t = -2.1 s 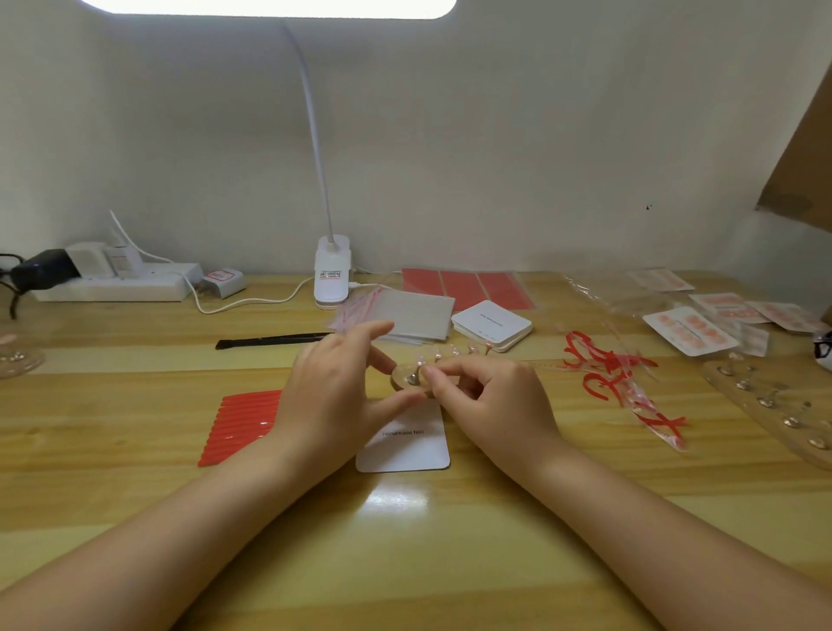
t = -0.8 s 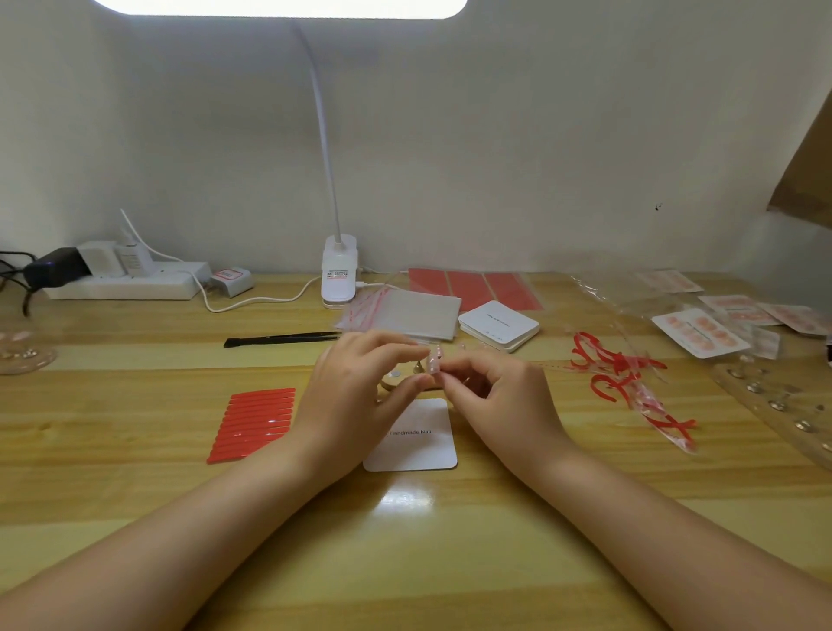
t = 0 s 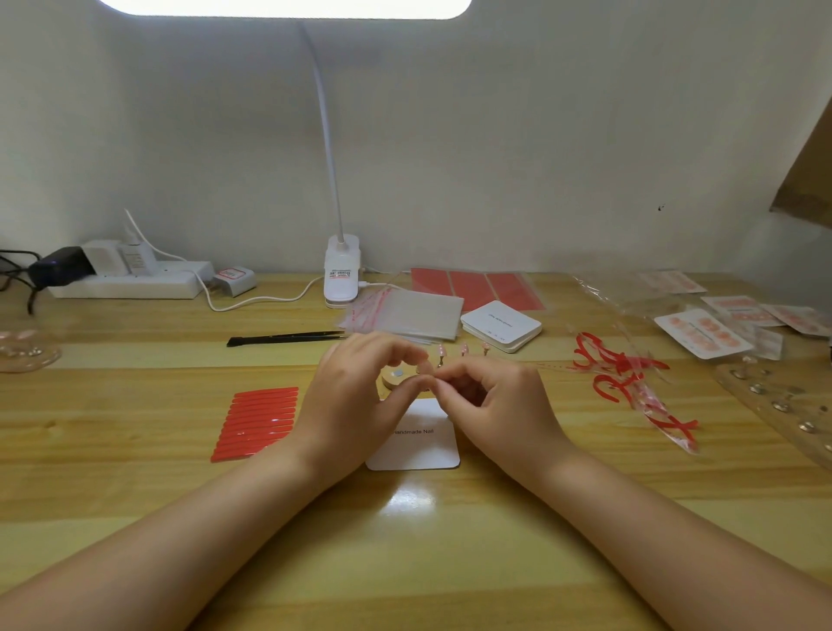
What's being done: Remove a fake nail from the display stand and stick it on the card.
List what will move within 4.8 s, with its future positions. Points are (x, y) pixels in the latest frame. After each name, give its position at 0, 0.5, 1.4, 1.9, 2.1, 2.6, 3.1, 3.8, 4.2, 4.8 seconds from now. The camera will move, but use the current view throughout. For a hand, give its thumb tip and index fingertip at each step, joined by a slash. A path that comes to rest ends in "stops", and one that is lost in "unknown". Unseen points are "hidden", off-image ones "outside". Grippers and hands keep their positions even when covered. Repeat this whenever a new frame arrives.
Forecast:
white Handmade Nail card: (415, 433) (415, 433) (415, 433) (411, 434) (408, 435) (435, 413) (448, 367) (487, 291) (472, 300) (464, 307)
wooden nail display stand: (439, 371) (439, 371) (460, 376) (471, 376) stops
pink fake nail: (424, 367) (381, 353) (408, 364) (397, 357) (404, 354) (390, 349) (418, 352) (403, 280) (405, 273) (421, 283)
left hand: (431, 378)/(420, 363) (387, 348)/(378, 338) (414, 367)/(410, 356) (403, 358)/(399, 349) (411, 356)/(405, 345) (395, 349)/(392, 342) (421, 361)/(421, 351) (405, 294)/(402, 253) (402, 280)/(397, 240) (415, 292)/(411, 257)
right hand: (432, 381)/(427, 382) (443, 371)/(443, 376) (434, 380)/(441, 396) (404, 423)/(436, 404) (397, 458)/(422, 386) (426, 446)/(449, 372) (439, 388)/(468, 315) (468, 303)/(473, 269) (449, 308)/(456, 273) (439, 317)/(442, 284)

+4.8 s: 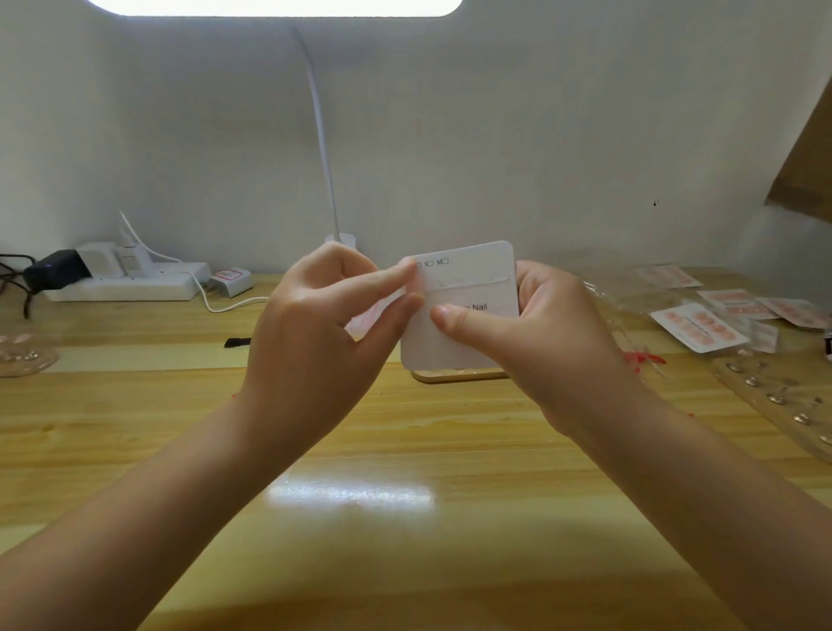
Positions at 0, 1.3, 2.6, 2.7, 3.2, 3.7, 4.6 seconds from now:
white Handmade Nail card: (460, 304) (470, 314) (465, 316) (469, 318) (464, 320) (461, 320) (472, 324)
pink fake nail: (416, 281) (432, 289) (433, 288) (435, 288) (433, 293) stops
left hand: (411, 290)/(406, 256) (441, 313)/(412, 240) (423, 294)/(426, 255) (428, 298)/(435, 257) (428, 296)/(429, 268) (425, 298)/(425, 281) (422, 306)/(417, 251)
right hand: (435, 315)/(437, 282) (449, 297)/(436, 285) (441, 299)/(435, 290) (432, 293)/(436, 287) (436, 297)/(435, 295) (451, 277)/(438, 304) (443, 299)/(433, 288)

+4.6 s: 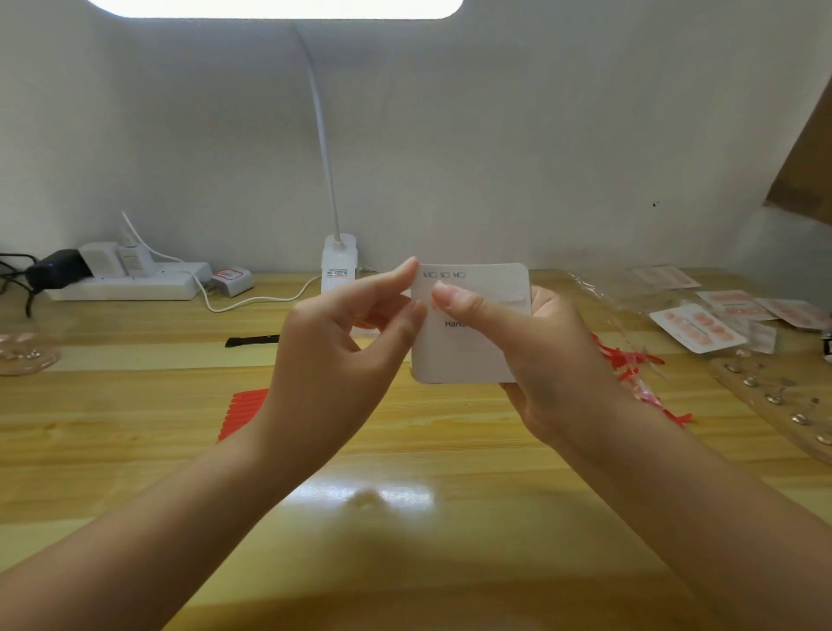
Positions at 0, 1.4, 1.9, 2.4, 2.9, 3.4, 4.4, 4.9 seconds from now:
white Handmade Nail card: (471, 324) (451, 340) (435, 427) stops
wooden nail display stand: (464, 375) (464, 375) (464, 375) (465, 372) (479, 367) stops
pink fake nail: (435, 295) (422, 324) (408, 409) hidden hidden hidden (410, 410) (410, 410)
pink fake nail: hidden hidden (454, 347) (454, 347) (458, 345) (425, 362) (413, 360) (411, 359)
small metal nail holder peg: hidden hidden (448, 357) (458, 364) (460, 359) (431, 374) (424, 376) (422, 375)
left hand: (422, 306)/(417, 251) (410, 320)/(410, 283) (409, 386)/(399, 363) (417, 387)/(421, 327) (423, 372)/(423, 336) (433, 378)/(422, 355) (405, 351)/(417, 360) (399, 348)/(416, 359)
right hand: (442, 299)/(433, 289) (489, 280)/(469, 330) (471, 363)/(472, 377) (463, 359)/(468, 385) (461, 350)/(458, 356) (436, 373)/(429, 367) (430, 372)/(420, 368) (429, 373)/(421, 369)

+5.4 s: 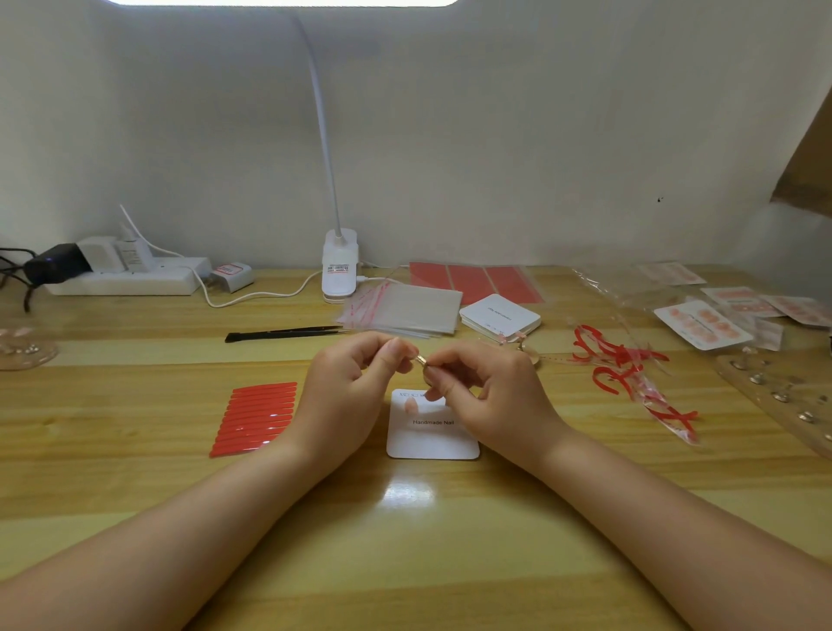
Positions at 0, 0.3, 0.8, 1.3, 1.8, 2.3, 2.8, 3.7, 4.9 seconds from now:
pink fake nail: (411, 353) (411, 353) (421, 345) (423, 348) (421, 351) (419, 352) (420, 350) (418, 342) (382, 298)
small metal nail holder peg: (424, 363) (424, 363) (424, 359) (425, 366) (427, 372) (426, 371) (427, 369) (423, 360) (482, 310)
left hand: (396, 343)/(416, 355) (399, 346)/(418, 357) (415, 349)/(429, 348) (418, 348)/(428, 350) (413, 348)/(425, 354) (412, 344)/(427, 358) (409, 341)/(426, 353) (415, 335)/(427, 345) (365, 289)/(391, 297)
right hand: (431, 371)/(424, 368) (430, 370)/(422, 366) (424, 360)/(419, 353) (428, 361)/(421, 365) (433, 364)/(431, 370) (432, 364)/(428, 370) (433, 361)/(429, 365) (426, 348)/(426, 357) (480, 284)/(483, 305)

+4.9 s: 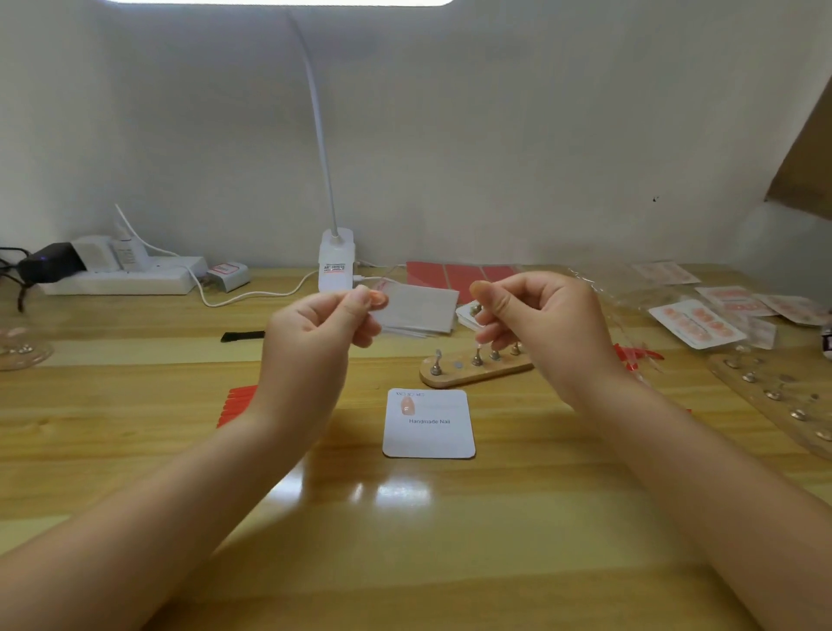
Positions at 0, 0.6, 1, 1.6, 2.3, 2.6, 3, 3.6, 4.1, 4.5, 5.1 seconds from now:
pink fake nail: (377, 298) (403, 342) (403, 344) (408, 349) (406, 347) (417, 349) (423, 350) (431, 363) (427, 368) (419, 367) (418, 367)
small metal nail holder peg: (477, 310) (458, 361) stops
left hand: (360, 288)/(387, 297) (392, 331)/(411, 341) (394, 335)/(412, 342) (399, 339)/(416, 348) (399, 338)/(415, 347) (413, 347)/(431, 352) (423, 353)/(441, 348) (428, 369)/(440, 357) (423, 369)/(430, 372) (413, 360)/(414, 380) (416, 359)/(415, 379)
right hand: (475, 283)/(479, 304) (447, 351)/(445, 355) (454, 349)/(459, 363) (457, 342)/(463, 359) (455, 352)/(455, 321) (412, 361)/(417, 378) (426, 358)/(425, 361) (432, 364)/(429, 368) (429, 369)/(428, 378) (427, 376)/(424, 383) (420, 378)/(423, 384)

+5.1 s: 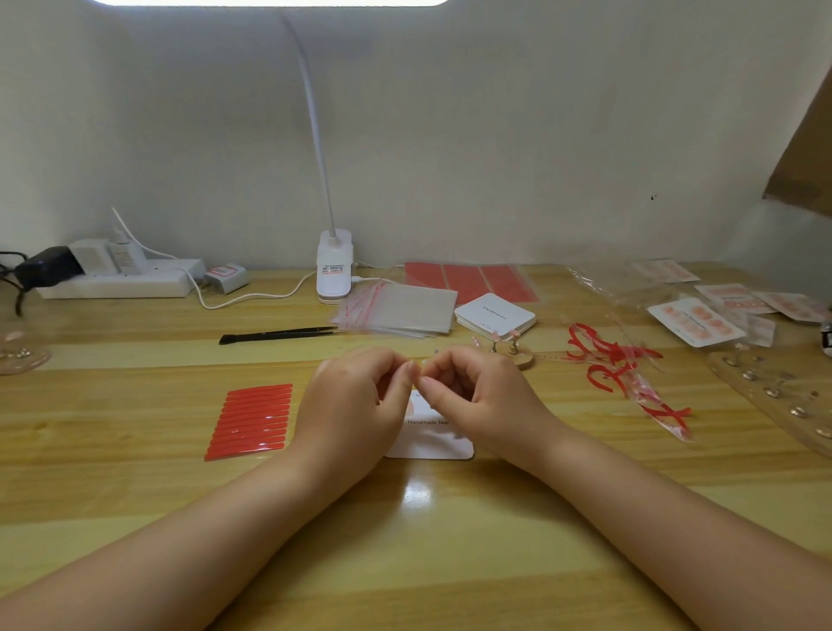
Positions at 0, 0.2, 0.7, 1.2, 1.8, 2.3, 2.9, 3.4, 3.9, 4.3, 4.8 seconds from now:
white Handmade Nail card: (429, 424) (429, 424) (429, 424) (429, 424) (429, 424) (429, 424) (429, 424) (429, 424) (429, 424) (423, 421) (434, 386)
pink fake nail: (410, 407) (410, 407) (410, 407) (410, 407) (410, 407) (410, 407) (410, 407) (410, 407) (410, 407) (410, 407) (413, 372)
pink fake nail: (416, 368) (417, 367) (413, 363) (413, 360) (423, 369) (412, 359) (417, 360) (421, 359) (394, 346) (393, 370) (390, 353)
left hand: (415, 360)/(414, 379) (414, 363)/(416, 378) (409, 361)/(414, 370) (410, 357)/(418, 363) (420, 368)/(427, 376) (402, 355)/(412, 361) (414, 359)/(428, 363) (419, 359)/(425, 365) (389, 340)/(402, 350) (392, 360)/(400, 361) (378, 341)/(396, 356)
right hand: (419, 379)/(422, 385) (417, 379)/(424, 389) (425, 385)/(418, 380) (413, 371)/(419, 377) (428, 377)/(425, 388) (438, 360)/(423, 371) (416, 369)/(423, 379) (422, 364)/(422, 380) (466, 324)/(489, 365) (423, 460)/(459, 411) (431, 426)/(446, 343)

